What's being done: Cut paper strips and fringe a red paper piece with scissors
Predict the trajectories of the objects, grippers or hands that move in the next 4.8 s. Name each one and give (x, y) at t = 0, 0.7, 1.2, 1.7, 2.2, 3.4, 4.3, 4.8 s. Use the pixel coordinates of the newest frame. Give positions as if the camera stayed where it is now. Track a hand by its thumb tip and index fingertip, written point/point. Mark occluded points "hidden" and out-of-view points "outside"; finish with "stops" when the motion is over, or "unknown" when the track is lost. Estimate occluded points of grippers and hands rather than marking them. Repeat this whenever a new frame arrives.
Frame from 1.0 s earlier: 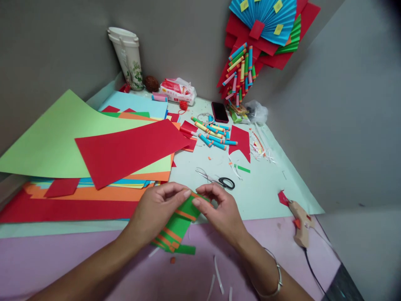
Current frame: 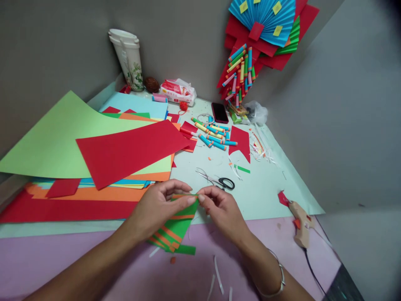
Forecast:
green paper square with orange stripes: (184, 208) (179, 216) (178, 207) (176, 204) (169, 196) (172, 201) (175, 206) (179, 215)
black-handled scissors: (221, 182) (221, 182) (216, 184) (219, 184) (204, 205) (198, 208) (215, 186) (216, 185)
left hand: (196, 196)/(190, 193) (193, 198)/(189, 202) (187, 189)/(183, 189) (184, 182)/(184, 182) (174, 174)/(173, 177) (176, 178)/(175, 181) (183, 187)/(182, 186) (181, 215)/(187, 206)
right hand: (199, 196)/(197, 199) (199, 200)/(196, 203) (225, 191)/(217, 182) (223, 187)/(221, 178) (206, 214)/(198, 196) (202, 218)/(194, 200) (224, 193)/(217, 183) (216, 195)/(212, 188)

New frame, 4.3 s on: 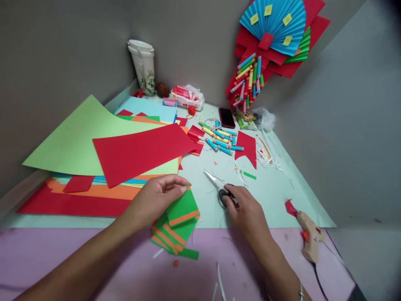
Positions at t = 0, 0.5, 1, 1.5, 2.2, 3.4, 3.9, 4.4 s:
green paper square with orange stripes: (182, 207) (185, 216) (183, 215) hidden hidden hidden hidden hidden
stack of green papers with orange stripes: (170, 235) (170, 235) (178, 240) (181, 232) (193, 193) (181, 178) (177, 173) (179, 171)
green paper strip: (189, 254) (189, 254) (189, 254) (189, 254) (189, 254) (175, 258) (212, 189) hidden
left hand: (190, 189)/(189, 188) (187, 216)/(193, 208) (175, 224)/(180, 211) (177, 230)/(178, 225) (189, 194)/(193, 186) (183, 179)/(179, 171) stops
right hand: (230, 197)/(223, 187) (222, 199)/(218, 192) (186, 222)/(190, 207) (188, 229)/(187, 224) (207, 204)/(204, 200) (187, 252)/(188, 253) (220, 194)/(217, 194) (235, 165)/(230, 165)

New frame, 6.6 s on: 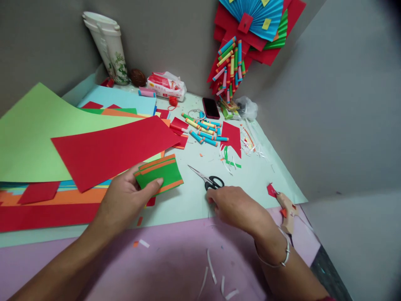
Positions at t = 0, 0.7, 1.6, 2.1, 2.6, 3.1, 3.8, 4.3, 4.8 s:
stack of green papers with orange stripes: (160, 175) (160, 174) (160, 175) (160, 176) (166, 181) (169, 184) (171, 188) (171, 183) (170, 182)
left hand: (165, 178)/(161, 171) (164, 181)/(161, 171) (164, 179)/(161, 172) (165, 182)/(164, 173) (173, 185)/(170, 175) (170, 187)/(170, 177) (167, 190)/(173, 176) (170, 183)/(172, 179) (168, 180)/(167, 179)
right hand: (222, 206)/(214, 208) (219, 249)/(216, 254) (235, 163)/(234, 151) (217, 152)/(213, 148) (223, 157)/(220, 155) (180, 188)/(179, 185) (181, 191)/(177, 191) (186, 180)/(186, 173) (215, 185)/(207, 181)

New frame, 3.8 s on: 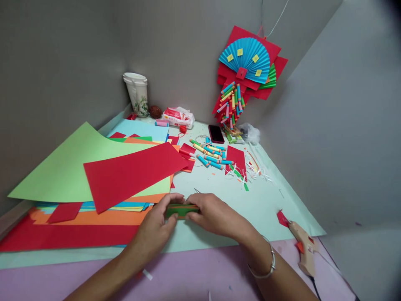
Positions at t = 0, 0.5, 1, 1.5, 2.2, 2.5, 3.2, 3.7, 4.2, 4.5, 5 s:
stack of green papers with orange stripes: (180, 211) (181, 206) (180, 205) (182, 211) (182, 213) (183, 214) (185, 208) (188, 209) (189, 209) (191, 212) (189, 215)
black-handled scissors: (216, 205) (216, 205) (211, 203) (240, 176) (248, 181) stops
small red stick: (185, 153) (185, 153) (185, 153) (185, 153) (185, 153) (184, 152) (202, 183) (206, 190) (204, 199) hidden hidden
left hand: (177, 213)/(183, 199) (180, 206)/(181, 202) (178, 202)/(177, 202) (181, 209)/(181, 203) (181, 210)/(179, 195) (180, 211)/(179, 197) (183, 210)/(182, 199) (185, 206)/(181, 198) (186, 210)/(184, 202) (191, 213)/(185, 202) (188, 215)/(189, 209)
right hand: (189, 215)/(186, 215) (194, 203)/(195, 196) (223, 209)/(215, 205) (244, 183)/(243, 178) (200, 157)/(198, 155) (186, 154)/(187, 149) (210, 191)/(205, 189) (211, 195)/(214, 194) (203, 204)/(204, 204) (199, 209)/(203, 205) (196, 214)/(194, 212)

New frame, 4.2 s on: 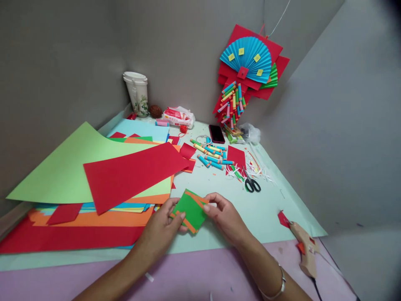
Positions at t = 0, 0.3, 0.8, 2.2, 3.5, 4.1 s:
stack of green papers with orange stripes: (190, 211) (192, 213) (189, 216) (211, 179) (193, 207) (193, 210)
small red stick: (206, 201) hidden hidden hidden (216, 177) (216, 177)
left hand: (187, 211)/(185, 203) (192, 215)/(186, 203) (190, 216)/(190, 210) (186, 214)/(184, 205) (183, 210)/(186, 208) (179, 210)/(186, 207)
right hand: (204, 205)/(206, 205) (200, 210)/(204, 207) (197, 215)/(195, 213) (216, 181)/(215, 179) (195, 211)/(194, 199) (203, 212)/(197, 209)

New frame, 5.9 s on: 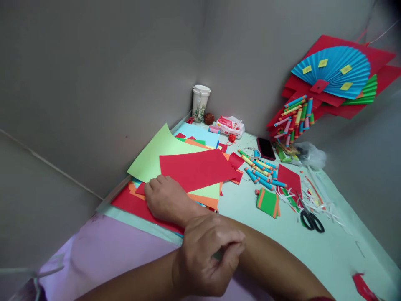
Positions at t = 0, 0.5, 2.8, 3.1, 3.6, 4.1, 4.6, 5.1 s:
small red paper rectangle: (141, 189) (141, 189) hidden (158, 166) (209, 161) (246, 193) (230, 223) (233, 214)
long red paper strip: hidden hidden (231, 197) (191, 197) (182, 189) (160, 178) stops
left hand: (233, 241)/(246, 244) (240, 252)/(252, 260) (211, 201)/(208, 203) (213, 201)/(215, 214) (205, 188)/(206, 200) (210, 181)/(218, 184) (247, 225)/(244, 222) (243, 222)/(242, 218)
right hand: (150, 195)/(150, 195) (148, 196)/(148, 197) (135, 184)/(129, 184) (179, 157)/(178, 152) (226, 162)/(232, 163) (260, 211)/(257, 209) (255, 214)/(254, 202) (242, 216)/(243, 218)

